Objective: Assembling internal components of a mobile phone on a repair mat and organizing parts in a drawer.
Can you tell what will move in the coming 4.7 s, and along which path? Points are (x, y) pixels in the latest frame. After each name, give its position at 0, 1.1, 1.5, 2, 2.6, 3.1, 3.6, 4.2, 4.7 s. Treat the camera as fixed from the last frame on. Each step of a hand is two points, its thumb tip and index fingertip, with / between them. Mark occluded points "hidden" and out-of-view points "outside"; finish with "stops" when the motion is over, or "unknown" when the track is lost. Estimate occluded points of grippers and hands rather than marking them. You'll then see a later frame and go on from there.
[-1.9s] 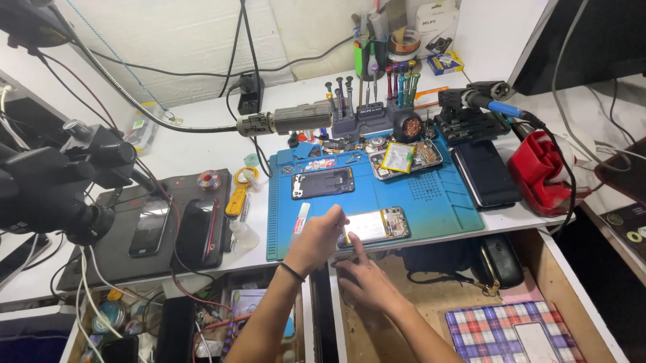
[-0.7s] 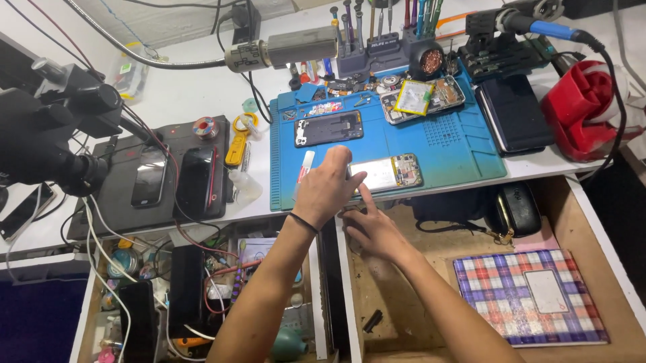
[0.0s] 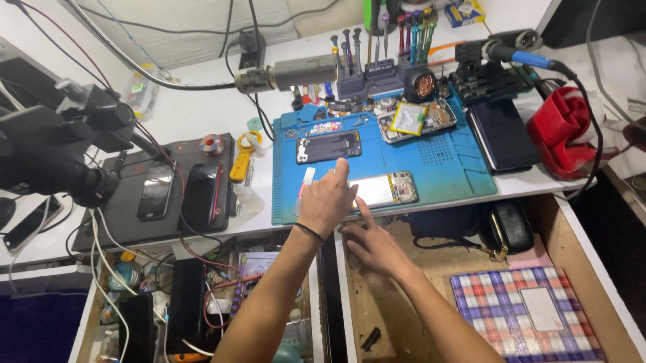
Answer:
small precision screwdriver: hidden (346, 183) (340, 184) (338, 187) (341, 188) (356, 200) (335, 185) (340, 188) (345, 194)
left hand: (354, 189)/(345, 176) (347, 190)/(348, 178) (343, 187)/(344, 179) (343, 191)/(344, 183) (344, 194)/(347, 183) (357, 185)/(359, 178) (347, 186)/(335, 180) (349, 182)/(334, 185) (344, 186)/(342, 186)
right hand: (349, 247)/(343, 235) (350, 240)/(347, 214) (354, 228)/(354, 209) (354, 235)/(347, 213) stops

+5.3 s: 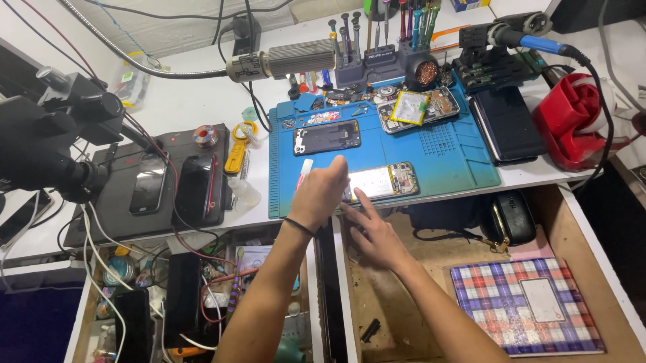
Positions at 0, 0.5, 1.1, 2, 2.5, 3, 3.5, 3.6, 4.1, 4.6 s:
left hand: (343, 180)/(340, 175) (345, 184)/(346, 177) (349, 180)/(342, 175) (350, 187)/(339, 174) (342, 187)/(347, 171) (338, 185)/(343, 170) (338, 192)/(344, 178) (340, 193)/(345, 179) (349, 199)/(356, 191) (351, 180)/(338, 182)

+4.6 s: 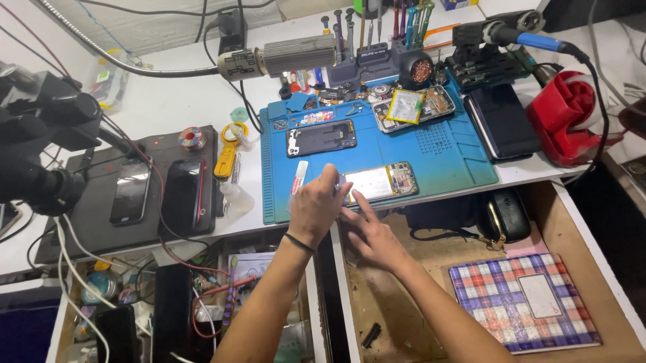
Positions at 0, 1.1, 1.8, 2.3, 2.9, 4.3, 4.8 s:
left hand: (350, 184)/(336, 186) (356, 191)/(337, 183) (359, 198)/(343, 189) (357, 199)/(342, 191) (353, 196)/(339, 186) (332, 194)/(339, 177) (334, 196)/(340, 179)

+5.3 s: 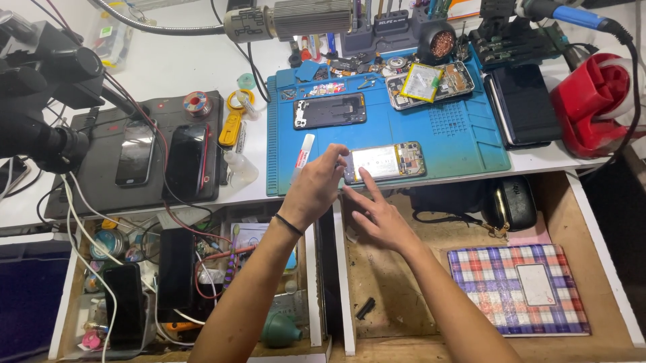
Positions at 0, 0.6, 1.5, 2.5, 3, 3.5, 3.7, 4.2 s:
small precision screwdriver: (341, 164) (342, 166) (342, 165) (341, 173) (347, 182) (328, 190) (346, 209) (348, 215)
left hand: (339, 169)/(347, 153) (340, 169)/(348, 154) (341, 169)/(349, 153) (343, 177)/(350, 160) (352, 181)/(357, 166) (332, 196)/(327, 172) (352, 213)/(348, 184) (347, 223)/(348, 181)
right hand: (355, 216)/(344, 187) (354, 216)/(344, 187) (355, 216)/(343, 187) (362, 198)/(353, 192) (360, 200)/(355, 203) (357, 210)/(355, 209) (357, 212)/(354, 211) (357, 200)/(361, 213)

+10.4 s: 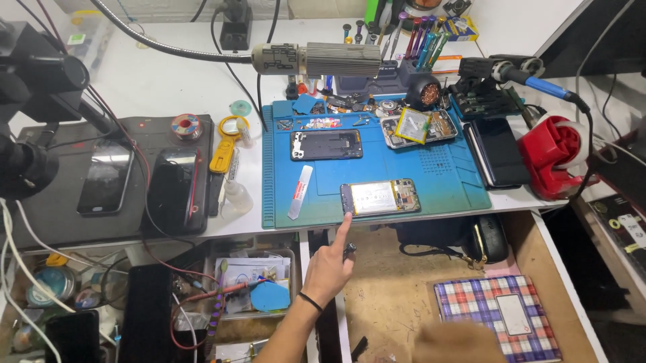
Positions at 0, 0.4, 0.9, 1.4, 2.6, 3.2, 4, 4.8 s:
small precision screwdriver: (349, 249) (345, 238) (315, 228) (332, 233) (320, 197) (339, 167) (346, 159) (336, 164)
left hand: (346, 259)/(348, 213) (351, 240)/(347, 203) (311, 226)/(306, 210) (326, 227)/(317, 220) (327, 198)/(315, 182) (343, 168)/(343, 149) (353, 158)/(347, 151) (335, 168)/(338, 160)

